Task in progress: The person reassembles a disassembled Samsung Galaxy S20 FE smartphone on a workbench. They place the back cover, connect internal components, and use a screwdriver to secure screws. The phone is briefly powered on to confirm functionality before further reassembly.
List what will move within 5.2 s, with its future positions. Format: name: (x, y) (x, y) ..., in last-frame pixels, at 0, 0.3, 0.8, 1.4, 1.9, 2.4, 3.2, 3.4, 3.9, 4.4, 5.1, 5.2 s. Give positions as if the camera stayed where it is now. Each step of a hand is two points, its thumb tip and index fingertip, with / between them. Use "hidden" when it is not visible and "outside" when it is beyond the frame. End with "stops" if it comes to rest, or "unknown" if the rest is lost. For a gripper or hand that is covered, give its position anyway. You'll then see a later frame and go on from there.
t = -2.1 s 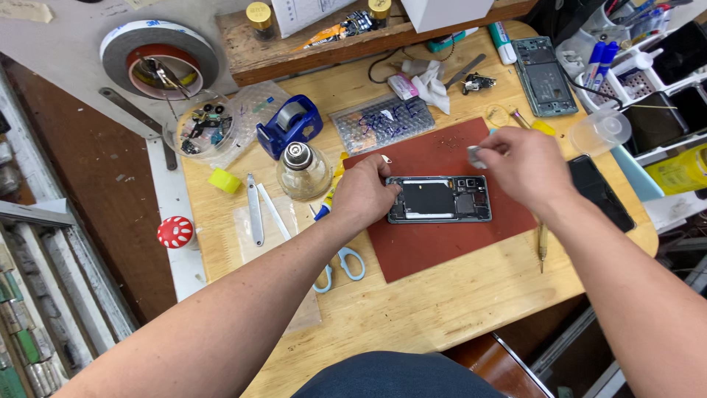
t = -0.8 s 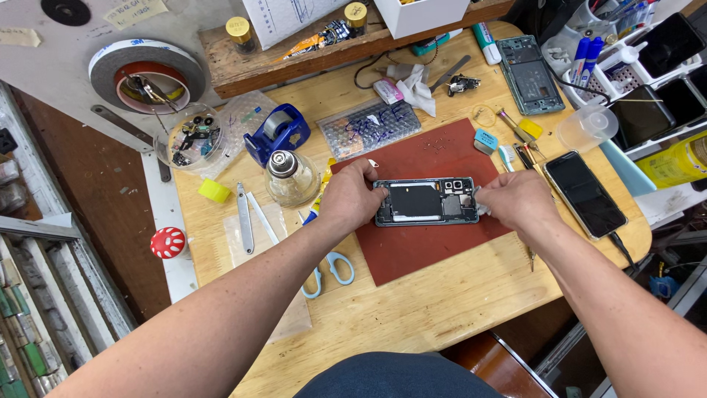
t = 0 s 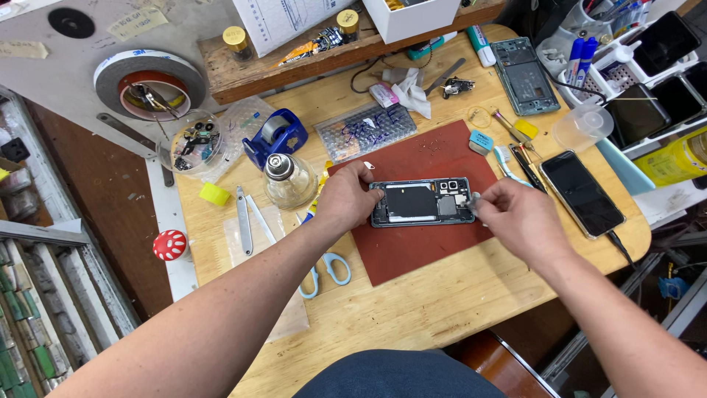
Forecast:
small white cleaning wipe: (474, 203) (450, 204) (444, 205) (479, 202) (483, 205) (472, 209) (469, 214) (469, 212) hidden hidden (435, 221) (437, 222)
left hand: (382, 194)/(369, 186) (382, 194)/(368, 185) (382, 195)/(368, 186) (381, 194)/(368, 186) (380, 194)/(368, 185) (381, 193)/(367, 184) (381, 194)/(367, 185) (378, 194)/(366, 186) (356, 210)/(360, 197) (350, 229)/(354, 213) (374, 224)/(361, 179) (373, 225)/(360, 176)
right hand: (476, 204)/(484, 206) (453, 206)/(457, 201) (451, 209)/(456, 204) (482, 197)/(488, 195) (484, 206)/(487, 203) (474, 212)/(475, 204) (472, 219)/(473, 213) (473, 219)/(473, 212) (376, 213)/(376, 206) (386, 237)/(387, 233) (440, 219)/(445, 219) (443, 220)/(448, 222)

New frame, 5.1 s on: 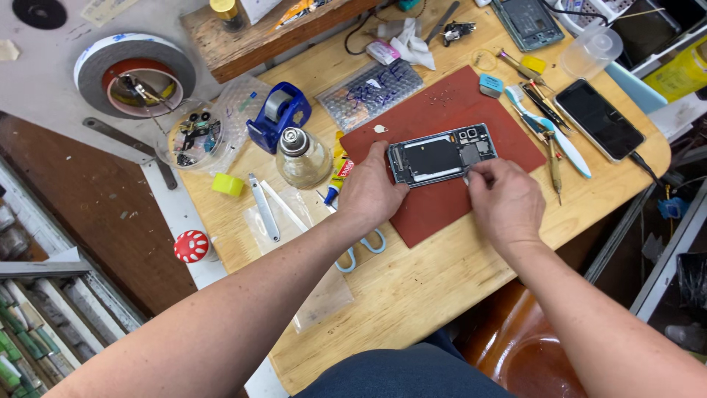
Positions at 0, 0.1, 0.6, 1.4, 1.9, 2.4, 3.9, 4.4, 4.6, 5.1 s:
Samsung Galaxy S20 FE phone without back cover: (442, 156) (441, 156) (440, 158) (443, 157) (447, 157) (450, 160) (461, 157) (451, 158) (449, 149) (466, 143)
small white cleaning wipe: (467, 175) (470, 176) (482, 178) (537, 136) (503, 129) (500, 126) (516, 24) stops
left hand: (406, 188)/(384, 146) (406, 189)/(383, 143) (406, 192)/(383, 145) (405, 188)/(397, 177) (418, 189)/(386, 145) (420, 191)/(394, 148) (429, 178)/(416, 127) (467, 181)/(458, 124) (479, 166)/(456, 114) (492, 157)/(453, 98)
right hand: (471, 173)/(475, 172) (473, 173)/(478, 175) (484, 173)/(487, 176) (535, 132)/(533, 133) (493, 128)/(495, 125) (489, 130)/(490, 129) (541, 64)/(536, 68) (504, 160)/(501, 164) (496, 143)/(489, 144) (500, 115)/(488, 113)

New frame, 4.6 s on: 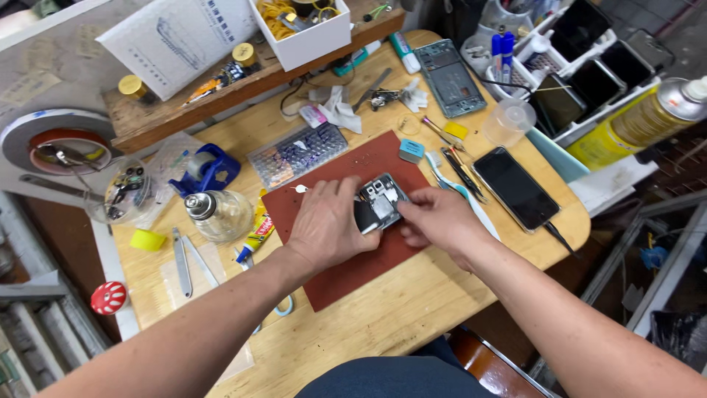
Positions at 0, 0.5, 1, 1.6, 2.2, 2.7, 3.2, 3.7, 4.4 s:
Samsung Galaxy S20 FE phone without back cover: (362, 210) (371, 208) (373, 229) (370, 232) (370, 232) (370, 232) (374, 228) (378, 207) (335, 202)
left hand: (377, 234)/(358, 181) (377, 230)/(343, 170) (374, 241)/(358, 186) (328, 232)/(325, 228) (282, 227)/(276, 230) (293, 203)/(292, 181) (382, 216)/(362, 213) (378, 189)/(377, 166) (346, 139)/(347, 141)
right hand: (402, 209)/(401, 208) (399, 185)/(393, 181) (399, 196)/(408, 175) (327, 200)/(329, 199) (328, 202)/(321, 203) (434, 199)/(428, 204) (418, 205)/(411, 208) (411, 157)/(403, 155) (378, 137)/(362, 143)

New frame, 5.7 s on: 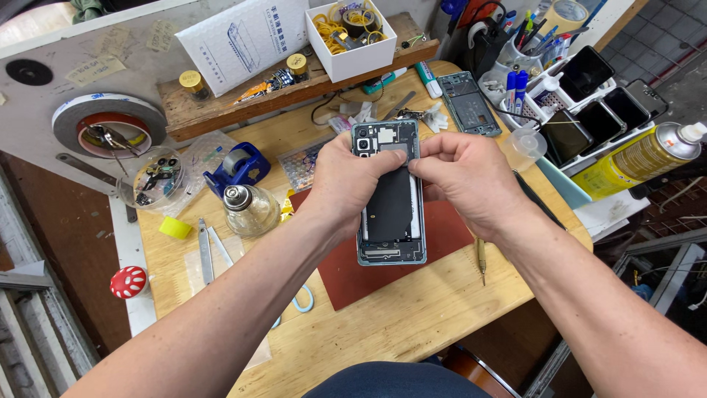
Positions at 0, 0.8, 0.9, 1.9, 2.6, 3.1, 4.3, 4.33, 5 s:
Samsung Galaxy S20 FE phone without back cover: (389, 192) (397, 197) (395, 193) (395, 142) (393, 153) (387, 183) (405, 156) (403, 157) (426, 169)
left hand: (402, 154)/(390, 143) (401, 174)/(397, 148) (398, 163)/(397, 141) (381, 189)/(386, 186) (383, 183)/(383, 178) (370, 162)/(375, 153) (345, 110)/(331, 76) (350, 108)/(340, 76) (383, 157)/(388, 91)
right hand: (412, 161)/(407, 160) (420, 171)/(418, 127) (422, 168)/(418, 133) (427, 186)/(412, 170) (423, 201)/(406, 184) (420, 186)/(408, 172) (411, 157)/(370, 143) (408, 159)/(370, 144) (417, 161)/(392, 140)

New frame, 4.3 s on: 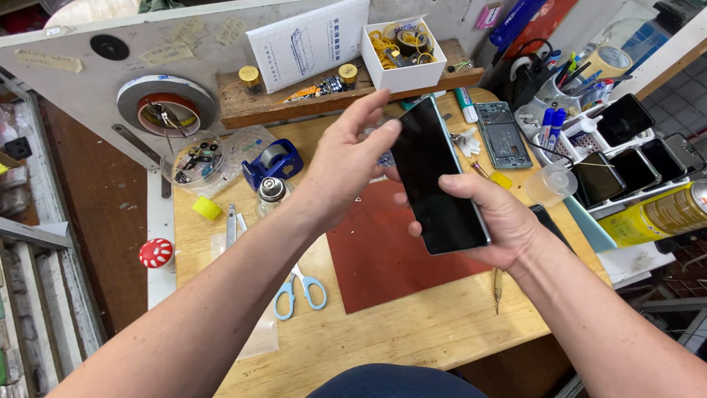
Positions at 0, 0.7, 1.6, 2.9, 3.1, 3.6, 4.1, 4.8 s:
Samsung Galaxy S20 FE phone without back cover: (436, 177) (457, 191) (466, 189) (454, 186) (454, 187) (454, 186) (452, 190) (449, 193)
left hand: (394, 125)/(386, 94) (421, 175)/(432, 114) (437, 114)/(444, 121) (443, 122)/(430, 122) (443, 122)/(431, 123) (442, 123)/(431, 125) (449, 124)/(430, 129) (446, 127)/(426, 132)
right hand: (445, 180)/(406, 160) (451, 182)/(427, 159) (489, 162)/(440, 165) (469, 161)/(427, 162) (468, 161)/(427, 163) (468, 162)/(426, 163) (463, 161)/(423, 165) (469, 164)/(420, 169)

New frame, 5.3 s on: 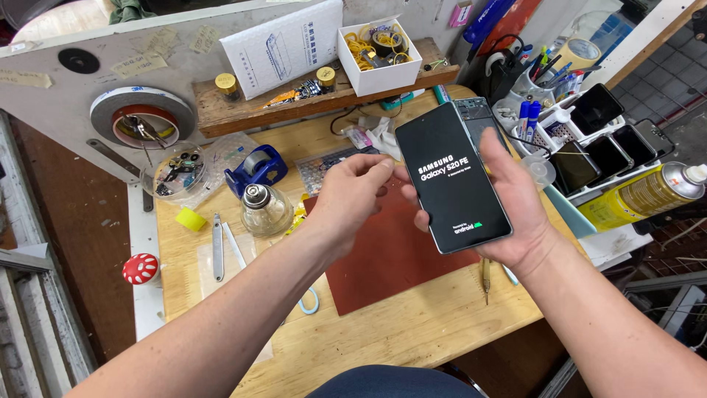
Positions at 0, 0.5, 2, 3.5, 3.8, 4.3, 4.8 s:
Samsung Galaxy S20 FE phone without back cover: (453, 177) (443, 183) (443, 204) (361, 176) (372, 185) (398, 179) (399, 171)
light blue and white toothbrush: hidden hidden hidden (488, 232) (488, 232) (488, 201) (476, 111)
left hand: (388, 165)/(394, 165) (396, 148)/(386, 139) (380, 135)/(389, 156) (326, 122)/(377, 150) (344, 127)/(401, 156) (368, 121)/(432, 145) (378, 112)/(428, 138)
right hand: (485, 130)/(415, 148) (479, 138)/(414, 149) (481, 161)/(409, 171) (486, 201)/(492, 210) (471, 211)/(472, 208) (476, 178)/(476, 181) (441, 117)/(438, 94)

